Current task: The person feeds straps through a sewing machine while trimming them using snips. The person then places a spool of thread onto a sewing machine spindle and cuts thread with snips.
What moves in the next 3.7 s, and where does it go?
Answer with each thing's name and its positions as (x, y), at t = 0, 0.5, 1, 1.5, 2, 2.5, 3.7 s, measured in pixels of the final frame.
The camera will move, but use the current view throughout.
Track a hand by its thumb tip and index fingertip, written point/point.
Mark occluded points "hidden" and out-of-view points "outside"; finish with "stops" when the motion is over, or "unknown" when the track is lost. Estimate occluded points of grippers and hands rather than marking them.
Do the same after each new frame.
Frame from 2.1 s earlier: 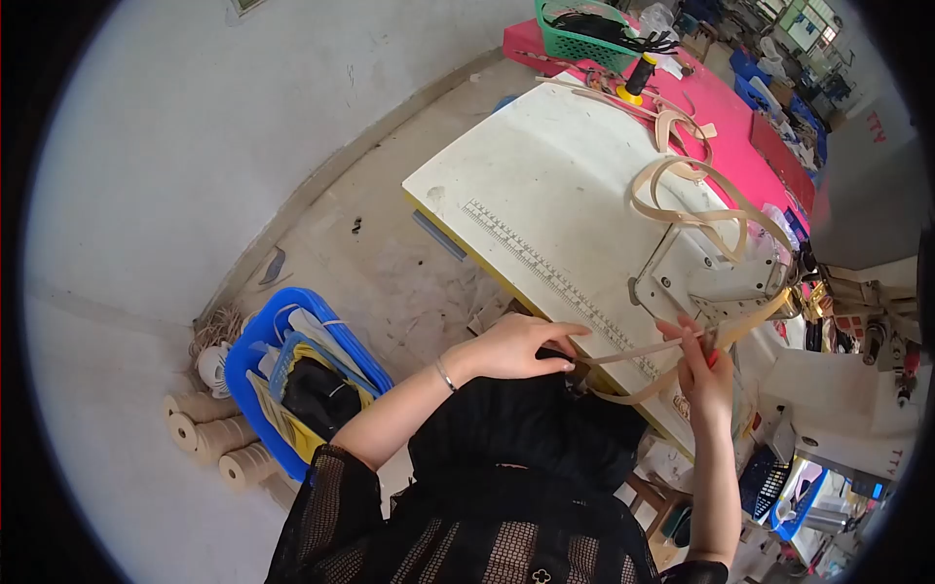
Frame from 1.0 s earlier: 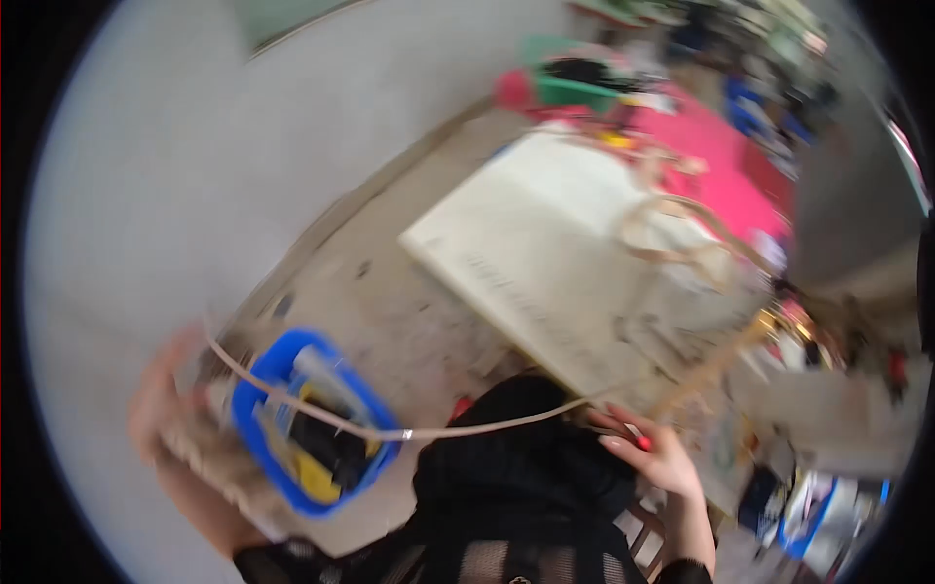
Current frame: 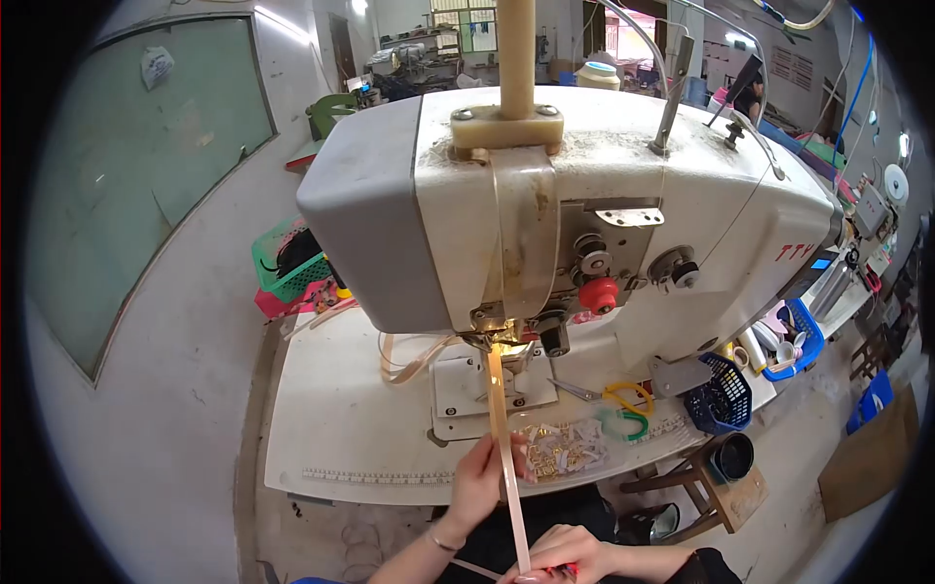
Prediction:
red thread snips: (564, 571) (570, 554) (560, 543) (559, 547) (557, 543) (557, 541) hidden
left hand: (506, 445)/(519, 437) (521, 479)/(534, 477) (516, 474)/(529, 472) (528, 486)/(531, 475) (521, 479)/(533, 475) stops
right hand: (540, 578)/outside (542, 557)/(539, 563) (533, 543)/(535, 548) (537, 551)/(536, 560) (524, 549)/(508, 552) (526, 548)/(511, 550) unknown

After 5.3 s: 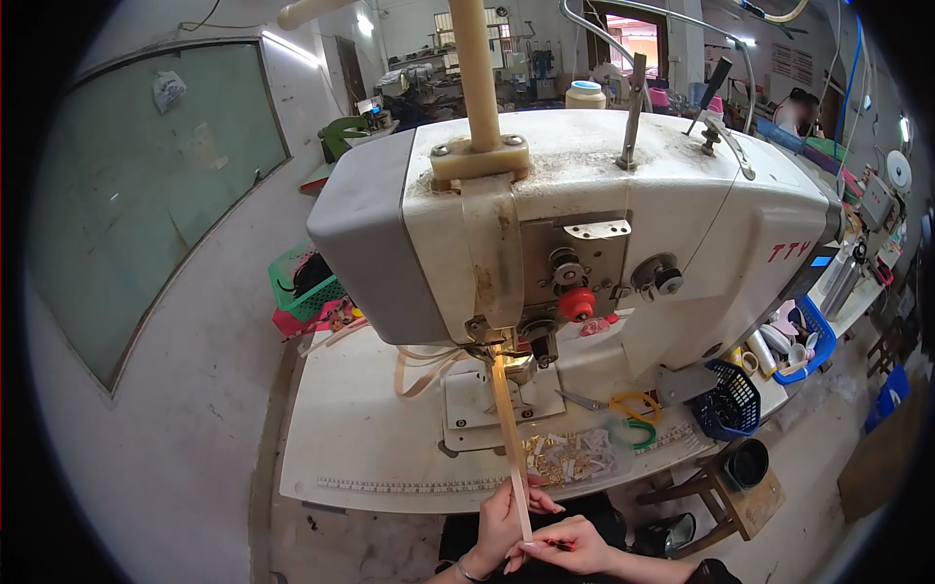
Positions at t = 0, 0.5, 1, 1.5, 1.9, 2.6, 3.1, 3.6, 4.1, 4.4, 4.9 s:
left hand: (521, 483)/(538, 482) (521, 482)/(539, 483) (519, 483)/(539, 484) (524, 486)/(543, 490) (520, 490)/(538, 489) (514, 493)/(535, 490) (517, 494)/(538, 491) (519, 496)/(534, 485) (520, 500)/(535, 486) (522, 504)/(537, 483) (523, 510)/(531, 493)

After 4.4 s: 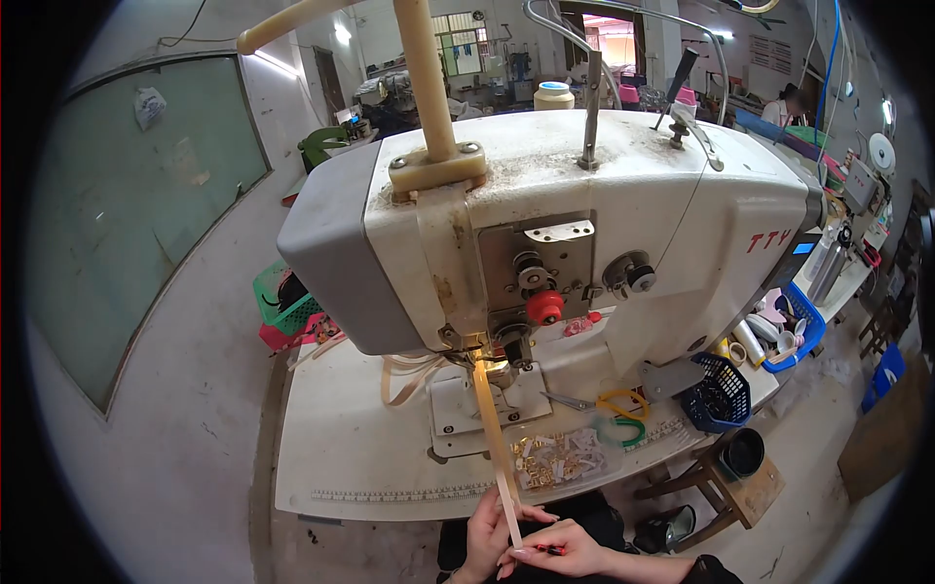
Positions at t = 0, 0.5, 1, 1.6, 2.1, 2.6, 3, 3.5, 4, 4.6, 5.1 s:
left hand: (512, 507)/(526, 485) (514, 513)/(521, 496) (512, 510)/(529, 507) (503, 503)/(522, 496) (502, 502)/(522, 496) (510, 504)/(521, 485) (509, 509)/(527, 499) (512, 510)/(526, 498) (505, 506)/(527, 498) (508, 508)/(525, 492) (511, 510)/(524, 490)
right hand: (518, 556)/(504, 559) (525, 552)/(526, 561) (519, 555)/(504, 557) stops

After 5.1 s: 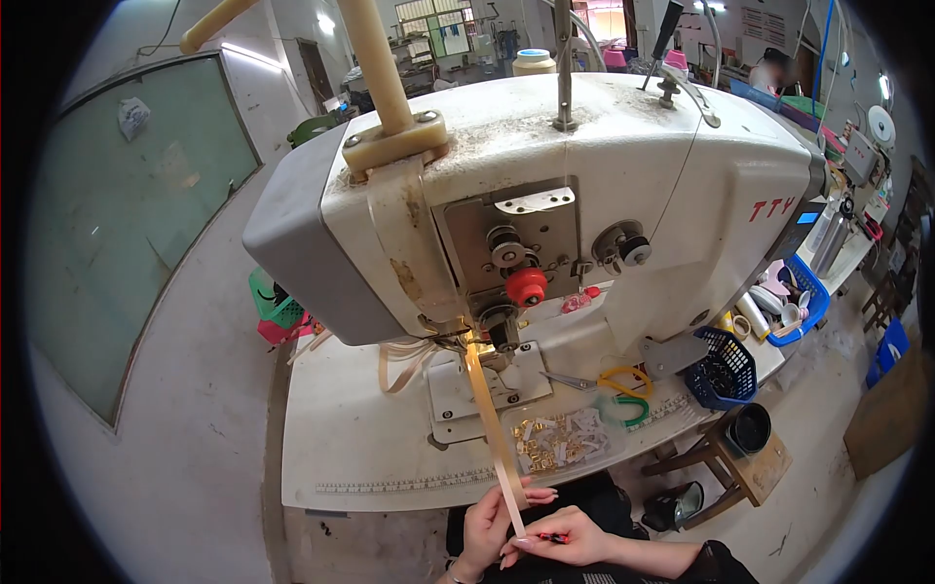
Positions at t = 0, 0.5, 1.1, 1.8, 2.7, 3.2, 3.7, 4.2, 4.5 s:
left hand: (512, 497)/(525, 476) (511, 496)/(532, 488) (510, 498)/(520, 471) (510, 500)/(533, 494) (509, 499)/(531, 490) (500, 496)/(525, 484) (506, 500)/(527, 482) (505, 506)/(518, 478) (510, 506)/(529, 486)
right hand: (522, 544)/(509, 548) (521, 545)/(507, 547) (521, 545)/(506, 545) (520, 546)/(506, 544) (522, 546)/(510, 547) (525, 561)/(513, 563) (525, 564)/(513, 566) stops

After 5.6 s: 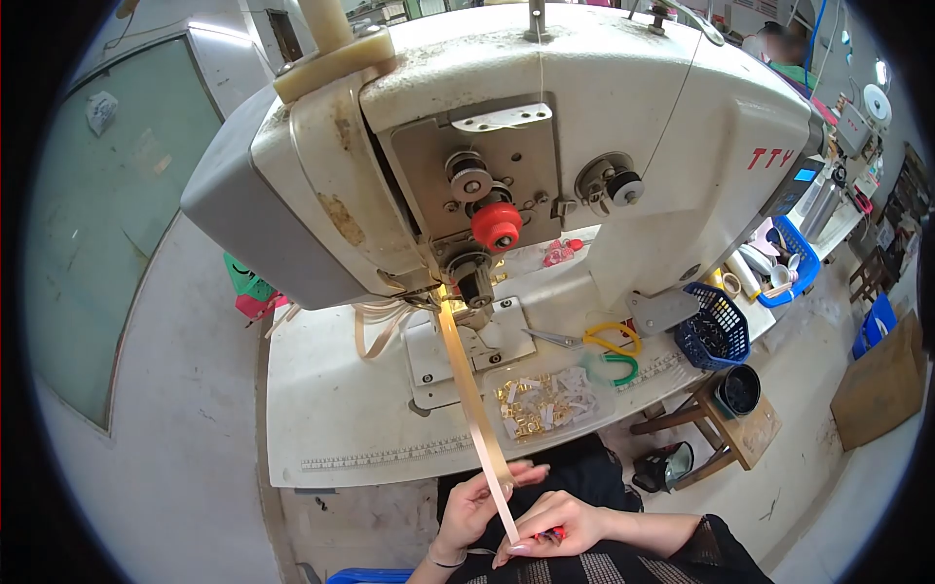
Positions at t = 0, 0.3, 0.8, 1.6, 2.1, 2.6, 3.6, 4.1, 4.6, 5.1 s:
left hand: (514, 493)/(520, 457) (506, 485)/(509, 446) (513, 490)/(520, 456) (519, 499)/(527, 462) (521, 506)/(533, 478) (513, 507)/(522, 484) (521, 519)/(515, 478) (518, 512)/(519, 472) (516, 508)/(528, 484) (515, 507)/(524, 474)

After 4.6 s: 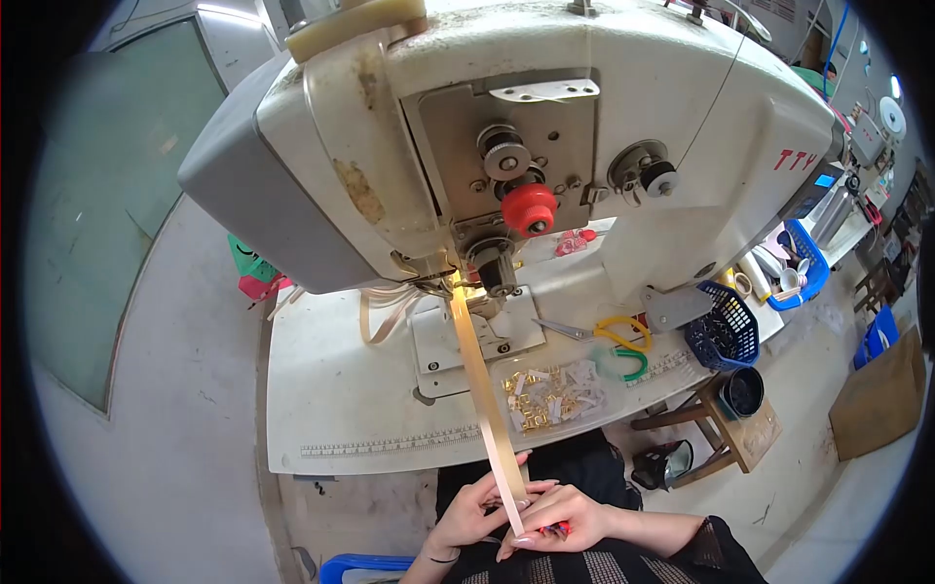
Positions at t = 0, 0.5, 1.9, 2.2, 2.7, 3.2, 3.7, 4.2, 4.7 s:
narrow pale pink strap: (494, 454) (496, 454) (495, 443) (494, 441) (493, 439) (492, 438) (491, 422) (483, 394) (473, 359)
red thread snips: (555, 529) (555, 528) (552, 513) (551, 510) (549, 508) (550, 504) (543, 470) (530, 434) (515, 390)
left hand: (522, 504)/(534, 480) (520, 503)/(530, 468) (526, 523)/(536, 476) (522, 520)/(538, 480) (526, 511)/(532, 469) (522, 519)/(533, 490) (508, 502)/(519, 497) (520, 485)/(533, 480) (515, 475)/(536, 467)
right hand: (522, 542)/(508, 541) (522, 541)/(510, 539) (518, 523)/(508, 519) (515, 521)/(508, 517) (516, 518)/(508, 513) (512, 516)/(509, 513) (506, 474)/(495, 481) (495, 439)/(486, 447) (478, 395)/(478, 413)

